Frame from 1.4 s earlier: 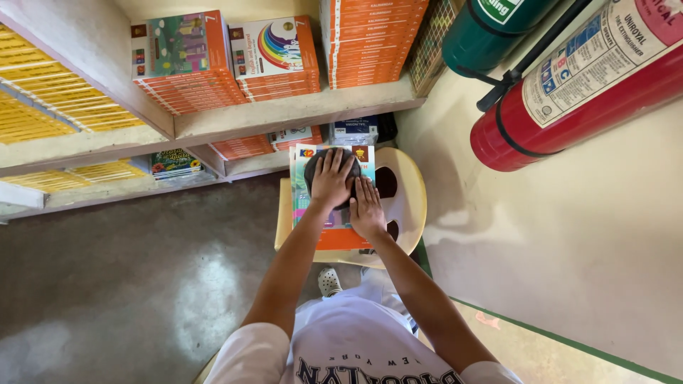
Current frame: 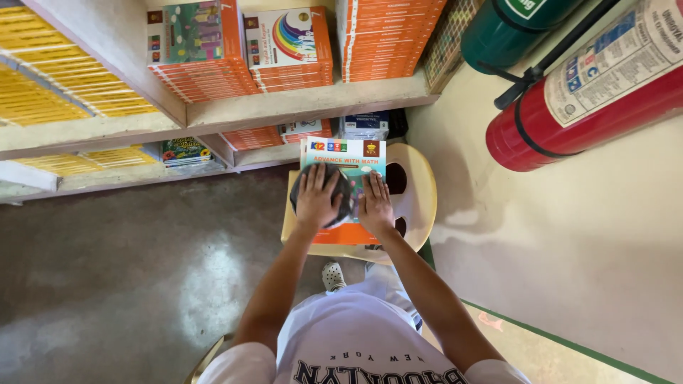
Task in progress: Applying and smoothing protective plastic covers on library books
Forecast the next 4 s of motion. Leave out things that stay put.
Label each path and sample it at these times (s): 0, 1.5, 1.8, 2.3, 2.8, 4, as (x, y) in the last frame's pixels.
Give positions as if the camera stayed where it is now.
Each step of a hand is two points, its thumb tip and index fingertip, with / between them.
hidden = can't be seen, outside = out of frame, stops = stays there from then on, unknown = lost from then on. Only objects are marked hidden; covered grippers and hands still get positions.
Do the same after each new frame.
dark gray round wiping cloth: (321, 195) (320, 228) (322, 202) (324, 160) (322, 188) (332, 165)
left hand: (341, 196)/(339, 173) (339, 233)/(339, 209) (341, 204)/(339, 179) (343, 159)/(338, 136) (342, 191)/(340, 166) (354, 165)/(350, 142)

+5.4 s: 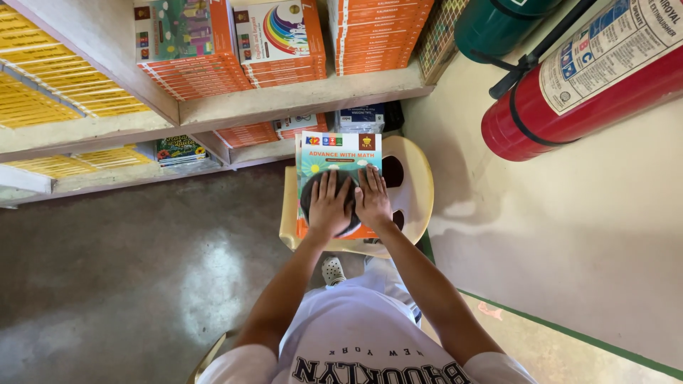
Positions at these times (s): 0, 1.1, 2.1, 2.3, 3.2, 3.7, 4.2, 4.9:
dark gray round wiping cloth: (331, 203) (318, 219) (316, 153) (316, 155) (321, 222) (320, 158) (335, 186) (356, 214)
left hand: (353, 204)/(351, 178) (340, 220)/(336, 195) (339, 153)/(335, 131) (335, 153)/(326, 130) (343, 223)/(338, 196) (343, 157)/(334, 132) (356, 188)/(348, 160) (327, 210)/(323, 189)
right hand: (356, 189)/(358, 169) (355, 189)/(357, 169) (355, 189)/(357, 169) (355, 189)/(357, 169) (355, 190)/(358, 169) (355, 190)/(357, 170) (357, 191)/(359, 167) (338, 226)/(349, 207)

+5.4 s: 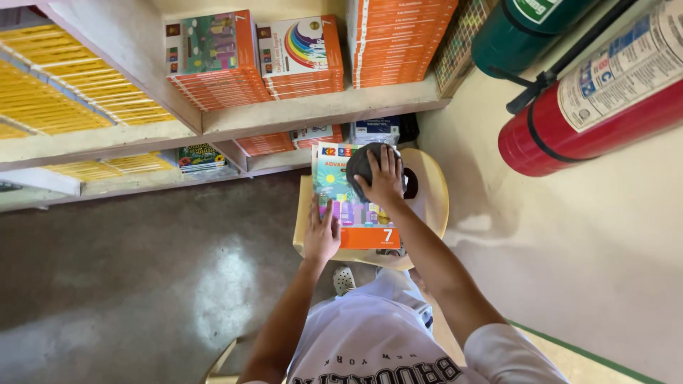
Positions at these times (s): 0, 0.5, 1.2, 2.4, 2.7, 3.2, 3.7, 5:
dark gray round wiping cloth: (375, 171) (377, 171) (371, 219) (372, 226) (372, 226) (371, 174) (375, 171) (374, 204)
teal and orange Advance with Math textbook: (357, 195) (357, 195) (357, 195) (357, 195) (357, 195) (357, 195) (357, 195) (272, 199)
left hand: (338, 220)/(332, 198) (337, 219)/(332, 200) (334, 213)/(335, 202) (335, 217)/(329, 199) (335, 217)/(330, 199) (335, 208)/(329, 192) (335, 206)/(324, 190) (279, 202)/(263, 185)
right hand: (355, 176)/(368, 149) (359, 174)/(371, 149) (354, 225)/(362, 196) (353, 232)/(364, 203) (353, 231)/(364, 202) (352, 178)/(366, 151) (357, 174)/(371, 148) (372, 209)/(375, 189)

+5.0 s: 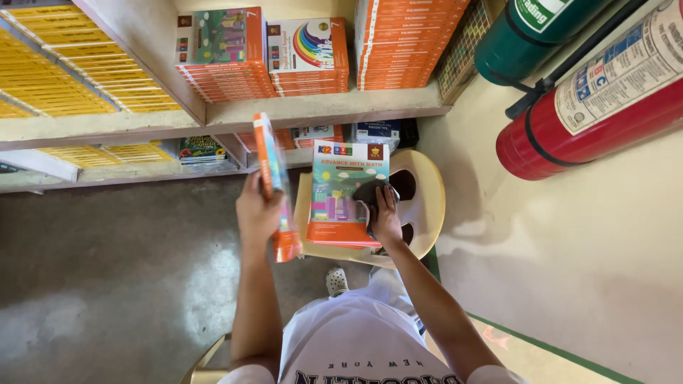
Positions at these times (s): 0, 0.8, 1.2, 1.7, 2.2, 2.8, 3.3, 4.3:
dark gray round wiping cloth: (375, 203) (394, 202) (371, 210) (376, 213) (371, 164) (369, 213) (368, 219) (368, 189)
teal and orange Advance with Math textbook: (276, 188) (336, 194) (340, 195) (349, 193) stops
left hand: (283, 192)/(269, 174) (382, 198)/(374, 171) (337, 202)/(328, 178) (341, 197)/(336, 173) (340, 198)/(340, 176) stops
right hand: (372, 208)/(376, 188) (390, 199)/(397, 186) (371, 210)/(367, 194) (364, 216)/(368, 191) (359, 164)/(367, 140) (354, 217)/(361, 191) (354, 226)/(358, 196) (353, 192)/(358, 168)

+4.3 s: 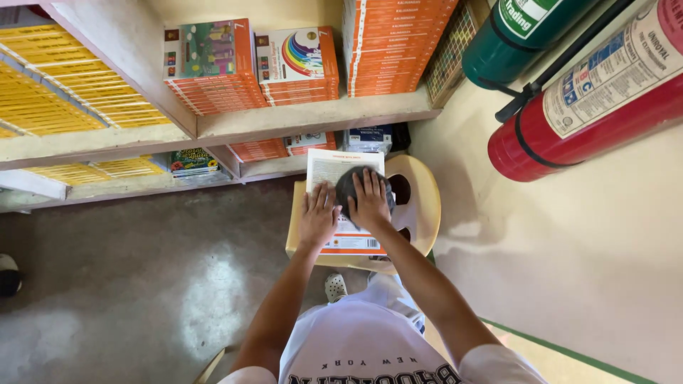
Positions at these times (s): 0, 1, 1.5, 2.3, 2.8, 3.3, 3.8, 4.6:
dark gray round wiping cloth: (364, 194) (362, 179) (358, 192) (366, 205) (366, 170) (364, 227) (367, 220) (363, 184)
right hand: (349, 198)/(353, 173) (345, 181)/(350, 157) (340, 200)/(340, 173) (349, 205)/(352, 180) (352, 170)/(355, 147) (349, 232)/(351, 205) (349, 223)/(355, 196) (347, 184)/(355, 161)

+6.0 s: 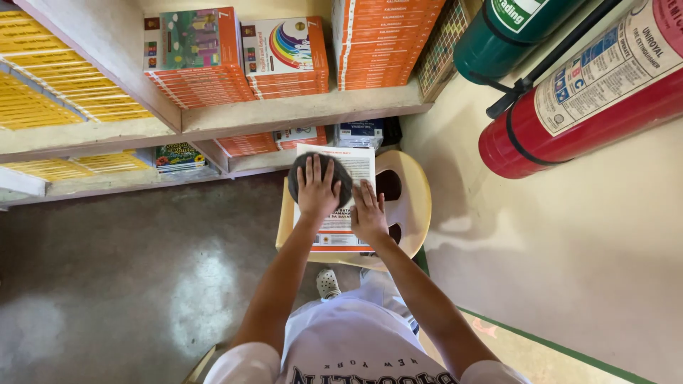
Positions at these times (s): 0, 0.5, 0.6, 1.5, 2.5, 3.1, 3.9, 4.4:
dark gray round wiping cloth: (320, 181) (317, 178) (316, 188) (315, 213) (317, 205) (315, 235) (317, 164) (315, 229)
left hand: (341, 182)/(333, 160) (337, 180)/(331, 157) (336, 192)/(330, 169) (335, 213)/(329, 188) (336, 207)/(329, 183) (335, 237)/(328, 212) (335, 167)/(326, 144) (333, 231)/(325, 207)

